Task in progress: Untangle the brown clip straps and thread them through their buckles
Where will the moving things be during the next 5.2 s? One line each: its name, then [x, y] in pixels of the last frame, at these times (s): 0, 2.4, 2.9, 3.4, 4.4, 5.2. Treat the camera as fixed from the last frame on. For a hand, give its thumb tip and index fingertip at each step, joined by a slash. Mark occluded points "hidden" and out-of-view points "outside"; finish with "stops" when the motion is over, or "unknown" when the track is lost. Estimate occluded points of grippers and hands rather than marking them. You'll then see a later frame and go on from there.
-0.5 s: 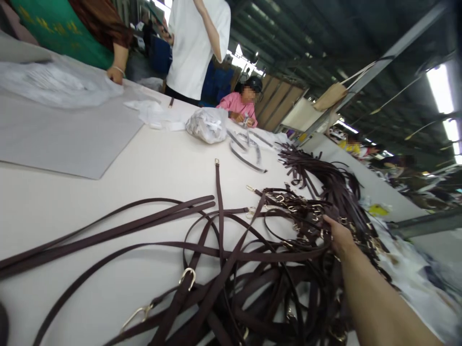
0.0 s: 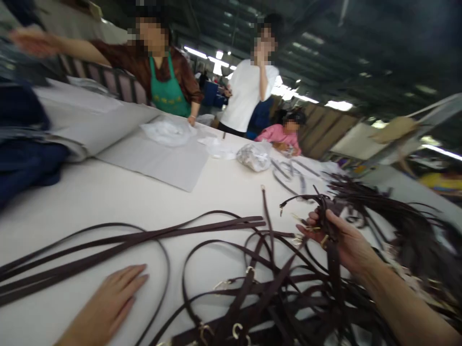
short brown buckle straps: [326, 226] hidden [121, 246] [121, 246] [121, 246] [110, 236]
short brown buckle strap: hidden [366, 258] [437, 261] [318, 286] outside outside
right hand: [321, 213]/[315, 217] [364, 259]/[370, 259] [430, 244]/[445, 244] unknown

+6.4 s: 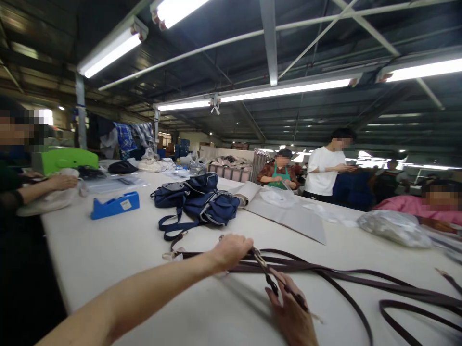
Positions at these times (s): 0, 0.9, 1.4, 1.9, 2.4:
short brown buckle straps: [249, 252] [198, 239] stops
short brown buckle strap: [278, 284] [210, 246] stops
white cloth strip: hidden [204, 271] [144, 292] [78, 337] [101, 337]
long brown clip strap: [303, 266] [303, 266] [270, 256] [213, 282] [217, 280]
long brown clip strap: [339, 277] [339, 277] [339, 277] [308, 286] [278, 294]
left hand: [242, 250]/[248, 249] [203, 284]/[207, 288] [100, 324]/[98, 335] outside [107, 305]/[122, 303]
right hand: [270, 287]/[272, 270] [271, 294]/[269, 289] [259, 301]/[259, 279] unknown

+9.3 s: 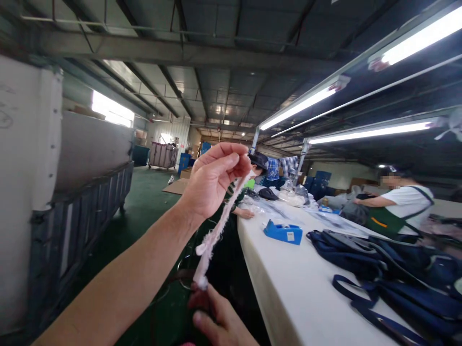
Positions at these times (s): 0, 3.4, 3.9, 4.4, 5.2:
long brown clip strap: [199, 298] hidden hidden outside outside

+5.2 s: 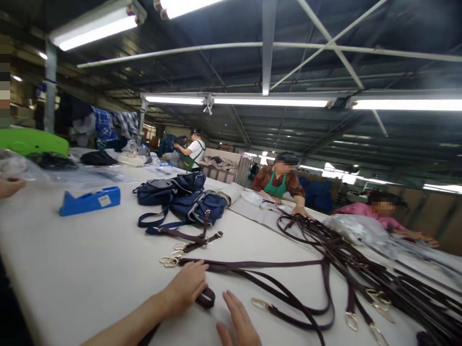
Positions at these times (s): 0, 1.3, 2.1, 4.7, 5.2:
long brown clip strap: [204, 297] [224, 312] outside hidden hidden
long brown clip strap: [303, 325] [284, 288] [245, 297] [238, 287] [245, 274]
left hand: [204, 284]/[206, 287] [219, 283]/[226, 274] [232, 299]/[233, 282] [208, 313]/[227, 306] [217, 312]/[232, 311]
right hand: [221, 322]/[223, 291] [223, 309]/[222, 316] outside/[205, 326] unknown

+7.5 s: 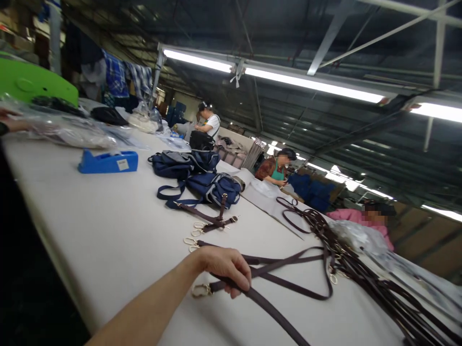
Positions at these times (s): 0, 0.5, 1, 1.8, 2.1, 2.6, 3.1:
short brown buckle strap: [215, 225] [215, 225] [215, 225] [224, 222] [227, 236] [233, 252] [225, 273]
long brown clip strap: [263, 306] [264, 303] [269, 290] [261, 262] [255, 262] [255, 269] [262, 279]
left hand: [253, 299]/[248, 295] [258, 312]/[250, 303] [235, 270]/[234, 272] [235, 223]/[234, 226] [251, 231]/[245, 240] [261, 264]/[263, 266] [258, 289]/[262, 292]

